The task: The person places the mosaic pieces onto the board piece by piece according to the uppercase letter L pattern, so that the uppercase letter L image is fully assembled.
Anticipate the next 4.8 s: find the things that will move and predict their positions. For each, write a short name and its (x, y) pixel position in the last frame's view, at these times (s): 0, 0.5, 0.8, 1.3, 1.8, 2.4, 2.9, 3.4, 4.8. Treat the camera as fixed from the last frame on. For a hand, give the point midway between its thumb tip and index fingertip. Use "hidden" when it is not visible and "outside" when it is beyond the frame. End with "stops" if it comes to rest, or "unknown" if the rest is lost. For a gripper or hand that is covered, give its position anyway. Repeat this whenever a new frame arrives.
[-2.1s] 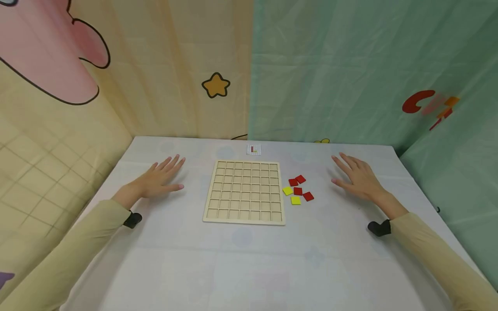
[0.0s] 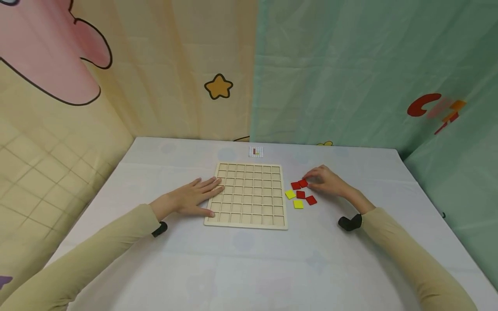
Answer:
red square mosaic tile: (303, 183) (304, 182) (304, 183) (302, 177) (287, 177) (261, 173) (245, 173) (240, 174) (240, 175)
right hand: (305, 183) (307, 184) (307, 184) (303, 180) (289, 179) (262, 174) (245, 174) (240, 174) (251, 171)

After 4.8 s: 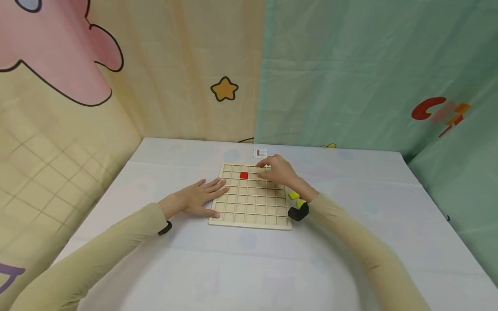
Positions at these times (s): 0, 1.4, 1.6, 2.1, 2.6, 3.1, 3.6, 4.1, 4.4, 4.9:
red square mosaic tile: (299, 186) (299, 186) (299, 186) (299, 186) (299, 186) (295, 180) (280, 178) (263, 177) (254, 177) (245, 180)
right hand: (255, 172) (301, 186) (301, 187) (302, 188) (302, 188) (298, 183) (282, 181) (264, 180) (255, 180) (245, 181)

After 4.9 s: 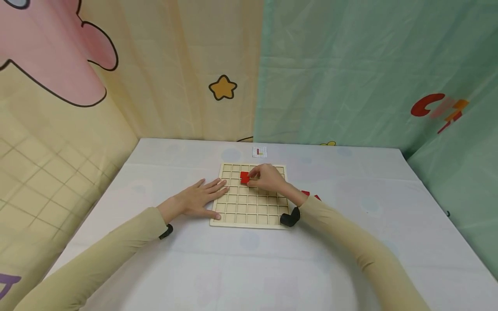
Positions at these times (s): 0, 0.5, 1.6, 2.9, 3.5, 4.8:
red square mosaic tile: (306, 193) (306, 193) (306, 193) (306, 193) (305, 194) (297, 186)
right hand: (245, 181) (244, 182) (261, 178) (304, 190) (306, 196) (297, 189)

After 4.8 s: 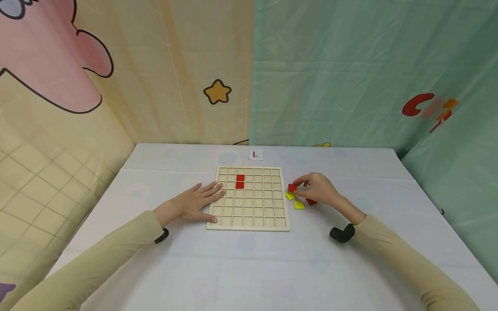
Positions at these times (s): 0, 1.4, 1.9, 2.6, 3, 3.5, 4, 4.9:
red square mosaic tile: (292, 187) (253, 187) (243, 189) (239, 192) stops
right hand: (293, 190) (253, 188) (242, 191) (238, 193) (238, 194) (239, 195) (249, 188) (291, 185)

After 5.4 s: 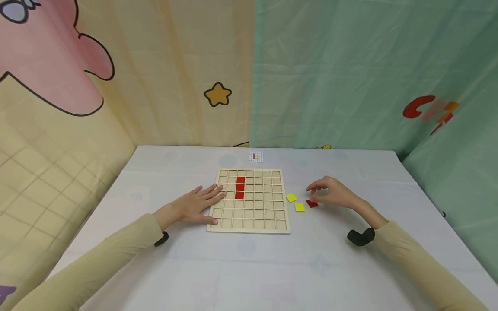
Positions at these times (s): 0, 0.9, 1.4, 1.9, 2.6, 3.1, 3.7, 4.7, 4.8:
red square mosaic tile: (312, 203) (311, 202) (309, 198) (295, 192) (264, 191) (250, 197) (240, 202) stops
right hand: (308, 196) (313, 204) (310, 201) (297, 195) (265, 194) (250, 199) (239, 204) stops

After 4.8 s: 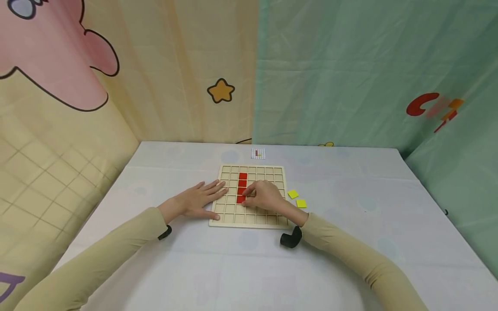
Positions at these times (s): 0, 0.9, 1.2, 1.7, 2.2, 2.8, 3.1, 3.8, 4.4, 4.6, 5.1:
yellow square mosaic tile: (301, 204) (301, 204) (301, 204) (301, 204) (301, 204) (301, 203) (301, 204) (299, 201) (282, 194) (274, 193) (258, 195)
right hand: (240, 201) (261, 191) (273, 188) (292, 193) (302, 202) (302, 206) (302, 206) (298, 204) (281, 197) (274, 196) (258, 198)

